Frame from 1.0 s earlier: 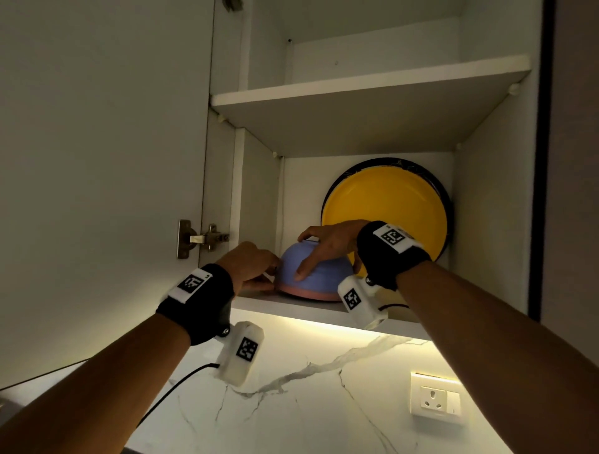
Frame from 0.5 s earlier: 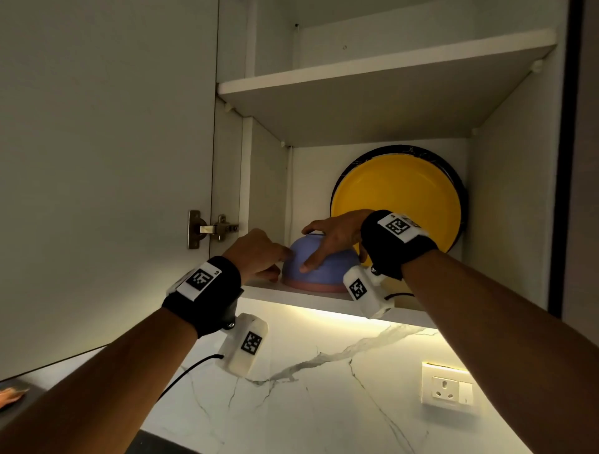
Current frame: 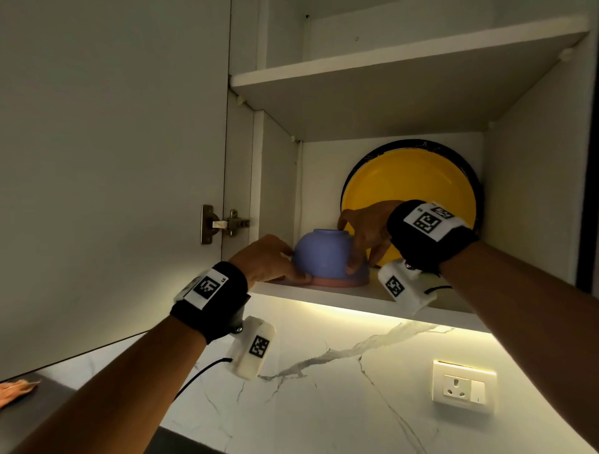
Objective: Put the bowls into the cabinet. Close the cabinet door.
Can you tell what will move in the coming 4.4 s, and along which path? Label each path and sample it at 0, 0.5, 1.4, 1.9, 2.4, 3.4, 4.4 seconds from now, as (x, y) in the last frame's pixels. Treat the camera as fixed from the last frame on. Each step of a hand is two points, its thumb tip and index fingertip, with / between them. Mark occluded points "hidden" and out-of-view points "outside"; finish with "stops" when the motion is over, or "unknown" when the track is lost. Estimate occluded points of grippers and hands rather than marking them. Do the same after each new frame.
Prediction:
stacked blue and pink bowls: (328, 258) (320, 254) (309, 249) stops
left hand: (310, 278)/(295, 262) (300, 265)/(293, 254) (290, 255)/(284, 253) (296, 262)/(313, 260) (332, 313)/(333, 284) (330, 349)/(327, 290) outside
right hand: (351, 281)/(339, 237) (337, 251)/(331, 233) (349, 239)/(326, 226) (373, 223)/(354, 182) (425, 386)/(431, 261) (409, 394)/(430, 316) (211, 447)/(228, 409)

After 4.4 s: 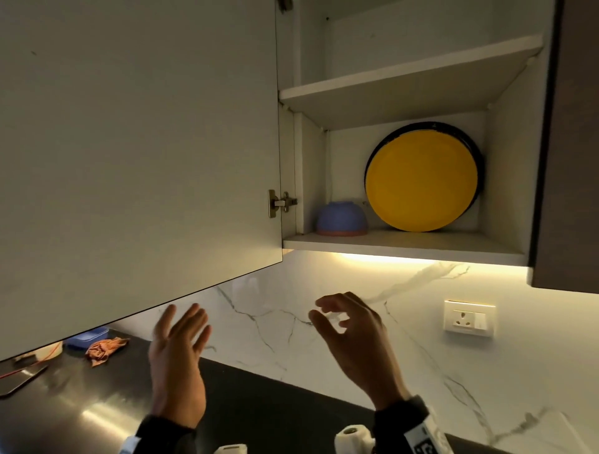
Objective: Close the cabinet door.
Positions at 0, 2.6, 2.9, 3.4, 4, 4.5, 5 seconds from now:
brown cabinet door with paper sheet: (139, 154) (321, 160) (379, 150) (398, 149) (387, 144) (382, 152) (380, 137)
left hand: (186, 315)/(178, 296) (296, 351)/(293, 317) (350, 350)/(339, 308) (419, 340)/(388, 286) (441, 319)/(410, 271) (442, 322)/(411, 272) (439, 324)/(411, 271)
right hand: (311, 314)/(314, 302) outside/(341, 386) (491, 393)/(514, 365) (563, 315)/(565, 310) (540, 276)/(543, 281) (534, 271)/(544, 282) (542, 283)/(549, 290)

